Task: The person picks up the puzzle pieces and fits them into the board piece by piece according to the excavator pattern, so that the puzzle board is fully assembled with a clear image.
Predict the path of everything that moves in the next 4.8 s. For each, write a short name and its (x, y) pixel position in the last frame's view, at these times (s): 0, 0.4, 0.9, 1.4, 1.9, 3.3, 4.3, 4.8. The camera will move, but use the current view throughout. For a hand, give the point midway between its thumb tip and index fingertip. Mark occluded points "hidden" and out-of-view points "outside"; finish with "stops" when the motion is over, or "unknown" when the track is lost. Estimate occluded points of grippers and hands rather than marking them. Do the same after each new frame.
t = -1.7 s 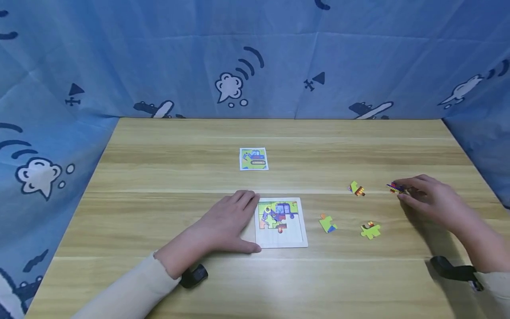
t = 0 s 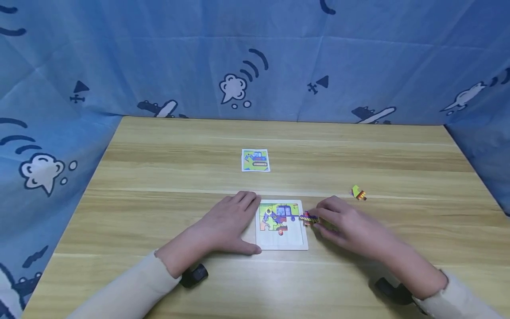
purple and red puzzle piece: (309, 219) (294, 222) stops
right hand: (321, 221) (306, 227) (303, 227) (303, 228) (302, 228) (321, 229) (337, 232) (337, 232)

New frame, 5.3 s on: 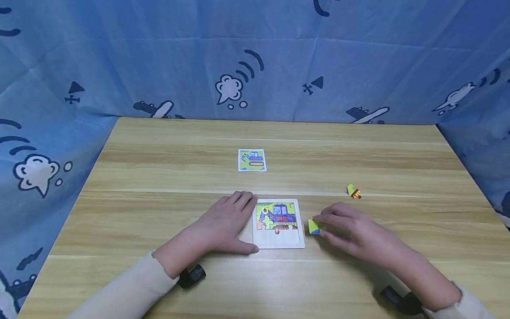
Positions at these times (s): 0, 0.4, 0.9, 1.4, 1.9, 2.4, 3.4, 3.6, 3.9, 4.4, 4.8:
green puzzle piece with blue corner: (314, 227) (291, 232) (268, 237) (262, 235) stops
right hand: (326, 229) (302, 235) (279, 238) (273, 237) (274, 238) (275, 237) (331, 232) (352, 233) (372, 237) (379, 236) (372, 233)

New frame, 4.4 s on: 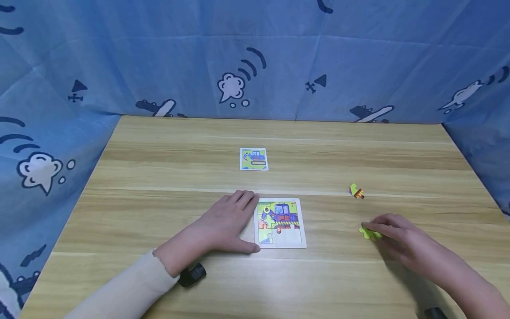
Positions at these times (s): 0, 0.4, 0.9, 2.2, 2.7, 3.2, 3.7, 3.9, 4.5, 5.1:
green puzzle piece with tabs: (370, 232) (369, 231) (360, 229) (281, 233) stops
right hand: (382, 236) (375, 233) (371, 235) (294, 236) (289, 239) (288, 240) (302, 228) (323, 212) (360, 195) (358, 188)

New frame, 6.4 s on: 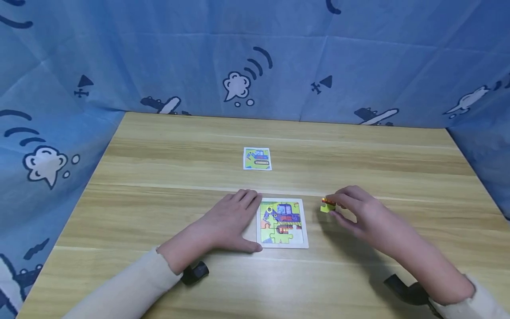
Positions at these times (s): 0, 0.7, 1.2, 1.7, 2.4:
green puzzle piece with orange stripe: (328, 206) (295, 234) (294, 234) (294, 234) hidden
right hand: (336, 210) (304, 238) stops

